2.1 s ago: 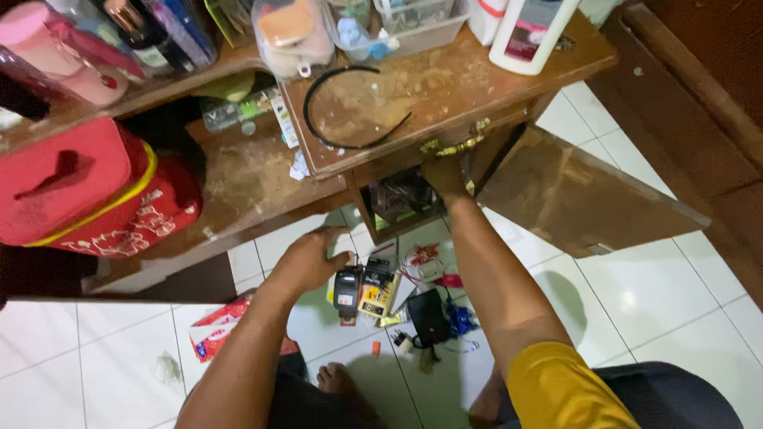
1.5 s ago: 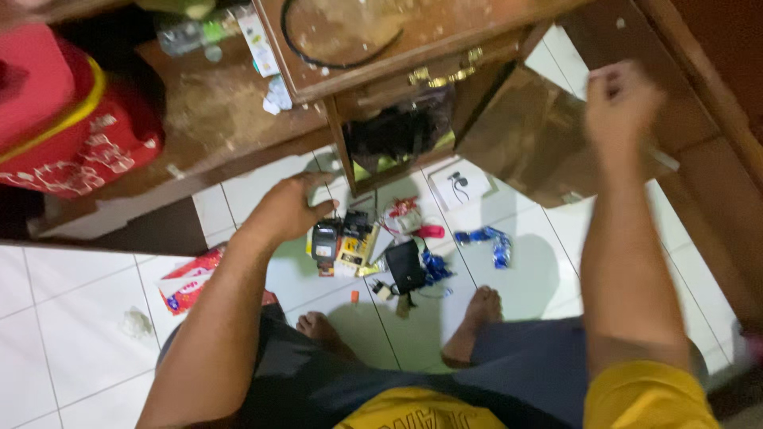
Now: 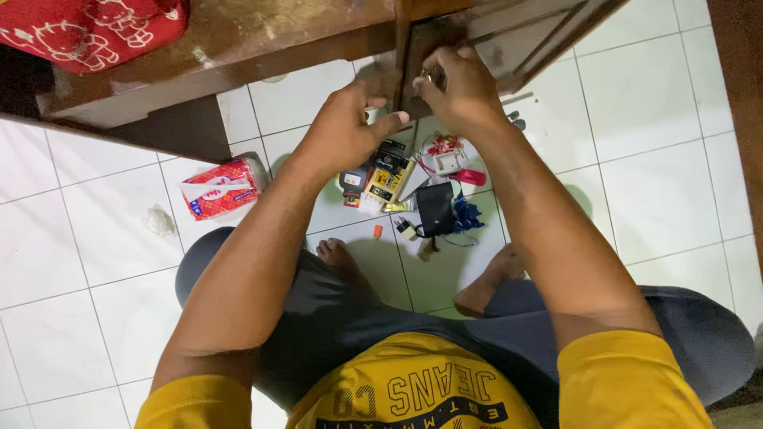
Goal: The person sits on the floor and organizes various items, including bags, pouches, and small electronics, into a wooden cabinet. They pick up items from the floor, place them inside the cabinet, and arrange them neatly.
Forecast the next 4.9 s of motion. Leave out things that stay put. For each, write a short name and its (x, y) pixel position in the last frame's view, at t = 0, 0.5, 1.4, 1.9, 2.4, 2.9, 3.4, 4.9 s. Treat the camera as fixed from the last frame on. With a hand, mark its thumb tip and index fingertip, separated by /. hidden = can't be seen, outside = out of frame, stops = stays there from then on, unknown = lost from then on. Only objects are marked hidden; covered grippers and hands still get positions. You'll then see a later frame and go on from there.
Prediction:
wooden cabinet door: (507, 50) (499, 37) (503, 31) (531, 49) (585, 103) (608, 104) (605, 110) (556, 81)
dark brown bag: (467, 33) (467, 33) (467, 33) (467, 33) (467, 33) (441, 58) (452, 56) (452, 56)
left hand: (403, 122)/(386, 93) (388, 104)/(377, 64) (386, 96)/(374, 59) (394, 116)/(385, 86) (447, 100)/(448, 105) (470, 11)/(485, 11) (430, 89)/(428, 96) (425, 137)/(420, 132)
right hand: (419, 83)/(433, 70) (445, 83)/(439, 67) (433, 86)/(437, 71) (465, 139)/(467, 134) (585, 206)/(582, 182) (610, 212)/(603, 182) (611, 214)/(612, 189) (512, 183)/(511, 177)

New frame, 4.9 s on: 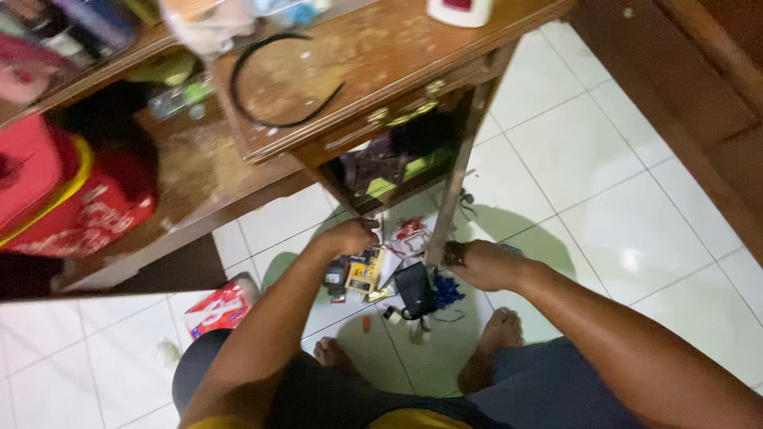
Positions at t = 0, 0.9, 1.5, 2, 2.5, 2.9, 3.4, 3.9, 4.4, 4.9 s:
wooden cabinet door: (459, 179) (380, 160) (328, 200) stops
wooden drawer with pink liner: (399, 117) (399, 117) (410, 107) (420, 140) (442, 162) (460, 161) (454, 153) (466, 164) stops
white tissue sheet: hidden hidden hidden hidden hidden hidden hidden hidden (203, 311) (198, 290)
left hand: (375, 237)/(373, 232) (298, 250)/(291, 225) (328, 197)/(326, 167) (303, 190)/(324, 184) (377, 249)/(375, 219) (384, 257)/(379, 213) (370, 252)/(360, 202) (320, 286)/(302, 229) (215, 326)/(209, 316) (197, 304)/(191, 299)
right hand: (452, 268)/(455, 260) (367, 204)/(367, 187) (450, 93)/(444, 95) (459, 165)/(454, 176) (510, 229)/(502, 238) (524, 227)/(513, 234) (506, 234)/(493, 236) (447, 325)/(431, 314) (379, 297)/(376, 290) (387, 290)/(389, 285)

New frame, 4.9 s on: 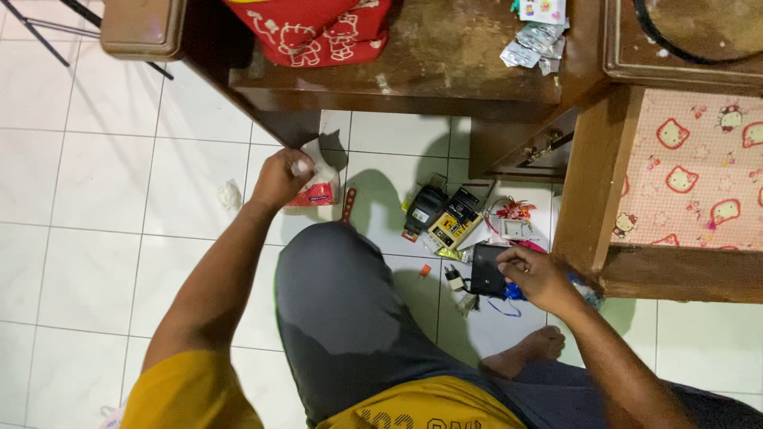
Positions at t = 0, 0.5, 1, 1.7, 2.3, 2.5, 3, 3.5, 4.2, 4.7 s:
white tissue sheet: (320, 161) (321, 209) (317, 181) (325, 192) (483, 265) (503, 287) (529, 297) (496, 299) (499, 307) outside
black and orange portable printer: (426, 209) (426, 209) (426, 209) (426, 209) (426, 209) (427, 205) (431, 198) (430, 201) (456, 171) (580, 230)
red tissue pack: (314, 189) (307, 179) (302, 179) (292, 170) (301, 185) stops
left hand: (313, 173)/(308, 165) (322, 204)/(314, 196) (304, 188)/(293, 185) (311, 177)/(304, 181) (463, 272)/(480, 263) (504, 256)/(518, 250) (432, 220)/(409, 198) (441, 220)/(412, 202) (440, 171)/(464, 165) (542, 204)/(573, 194)
right hand: (501, 267)/(500, 263) (488, 282)/(490, 277) (482, 303)/(486, 294) (506, 322)/(508, 302) (499, 303)/(518, 237) (511, 275)/(510, 256) (538, 260)/(544, 261) (507, 278)/(510, 276) (530, 297)/(504, 296) outside

